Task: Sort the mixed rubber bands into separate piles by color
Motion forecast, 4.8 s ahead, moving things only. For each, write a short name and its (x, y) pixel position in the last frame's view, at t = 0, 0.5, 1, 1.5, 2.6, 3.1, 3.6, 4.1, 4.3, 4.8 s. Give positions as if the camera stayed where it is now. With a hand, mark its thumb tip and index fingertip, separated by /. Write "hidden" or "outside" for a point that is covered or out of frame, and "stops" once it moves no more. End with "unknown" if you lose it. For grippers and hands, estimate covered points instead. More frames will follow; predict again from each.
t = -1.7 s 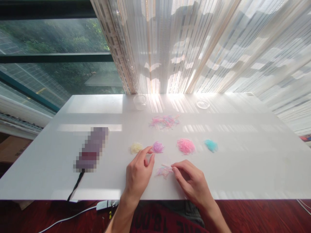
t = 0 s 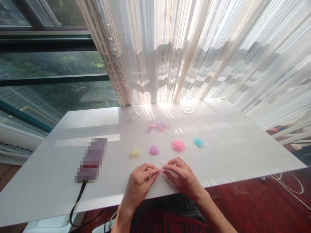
teal rubber band: hidden hidden hidden hidden hidden hidden hidden (168, 168) (169, 168) (196, 148)
left hand: (156, 173)/(162, 172) (155, 171)/(160, 168) (155, 171)/(159, 169) (155, 172)/(159, 169) (155, 170)/(158, 170) (161, 172)/(164, 171) (164, 170)/(166, 171) (162, 169)/(164, 172) (162, 169)/(163, 171) (154, 169)/(156, 168)
right hand: (166, 171)/(161, 170) (168, 168)/(165, 168) (170, 166)/(167, 167) (170, 166)/(168, 168) (170, 168)/(167, 169) (168, 170)/(165, 165) (171, 168)/(168, 169) (171, 167)/(169, 170) (171, 168)/(169, 170) (197, 150)/(197, 151)

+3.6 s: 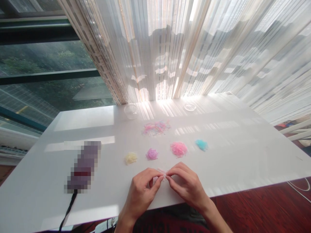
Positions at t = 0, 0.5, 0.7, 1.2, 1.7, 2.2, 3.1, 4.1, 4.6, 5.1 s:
teal rubber band: hidden (166, 175) (167, 175) (199, 152) (207, 146) (206, 144) hidden hidden hidden hidden
left hand: (162, 177)/(164, 178) (160, 177)/(162, 179) (159, 176)/(161, 178) (150, 176)/(153, 175) (152, 175)/(154, 175) (152, 175)/(154, 175) (149, 174)/(152, 172) (154, 178)/(157, 178) stops
right hand: (169, 175)/(167, 177) (170, 174)/(168, 177) (170, 175)/(168, 177) (200, 154)/(200, 154) (209, 147)/(210, 148) (210, 148)/(207, 143) (215, 147)/(212, 144) (164, 178)/(159, 174) (165, 177)/(160, 176) (167, 175)/(162, 176)

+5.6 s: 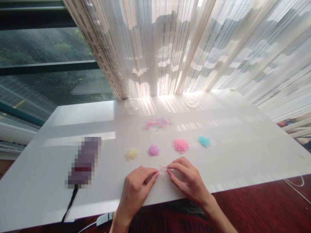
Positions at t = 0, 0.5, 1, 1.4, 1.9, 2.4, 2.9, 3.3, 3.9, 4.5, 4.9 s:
right hand: (170, 170)/(166, 170) (170, 169)/(166, 169) (167, 173)/(163, 170) (166, 176)/(162, 174) (168, 174)/(165, 174) (170, 172)/(167, 173) (168, 174)/(163, 174) stops

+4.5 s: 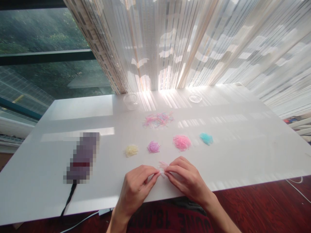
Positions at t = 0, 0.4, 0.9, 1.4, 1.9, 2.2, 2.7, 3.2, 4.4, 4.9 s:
purple rubber band: hidden (161, 173) (160, 173) (153, 156) (153, 145) (153, 145) hidden hidden hidden hidden
left hand: (156, 175)/(159, 174) (157, 175)/(159, 174) (157, 174)/(159, 175) (150, 159)/(152, 158) (150, 146)/(151, 145) (150, 146)/(151, 144) (146, 147)/(149, 145) (154, 167)/(158, 162) (159, 172)/(163, 172) (158, 172)/(162, 170)

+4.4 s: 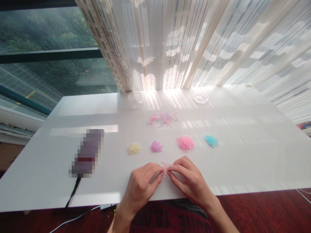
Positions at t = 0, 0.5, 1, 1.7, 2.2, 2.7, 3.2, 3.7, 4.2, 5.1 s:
pink rubber band: hidden hidden hidden hidden (168, 171) (186, 153) (192, 147) (191, 147) hidden hidden
right hand: (171, 172)/(166, 171) (171, 171)/(167, 170) (172, 170)/(168, 171) (172, 171)/(168, 172) (172, 172)/(167, 172) (188, 156)/(187, 156) (194, 148)/(194, 150) (194, 147)/(193, 149) (164, 151)/(162, 152) (168, 161)/(164, 161)

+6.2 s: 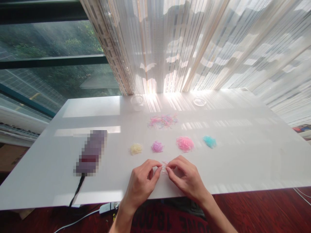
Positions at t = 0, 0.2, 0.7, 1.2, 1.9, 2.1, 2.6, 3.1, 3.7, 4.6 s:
teal rubber band: (166, 166) (166, 166) (207, 146) (215, 140) hidden hidden hidden hidden hidden hidden
yellow rubber band: hidden hidden hidden hidden hidden hidden (163, 165) (158, 163) (132, 145) hidden
left hand: (160, 168)/(162, 168) (160, 168)/(162, 168) (164, 171)/(166, 163) (163, 167)/(166, 163) (160, 168)/(165, 164) (160, 169)/(165, 162) (160, 168)/(164, 164) (154, 165)/(154, 164) (129, 146)/(129, 143) (162, 171)/(164, 164)
right hand: (168, 167)/(167, 170) (169, 166)/(168, 169) (208, 148)/(207, 149) (218, 140)/(217, 142) (171, 168)/(167, 165) (168, 168)/(164, 165) (171, 167)/(168, 169) stops

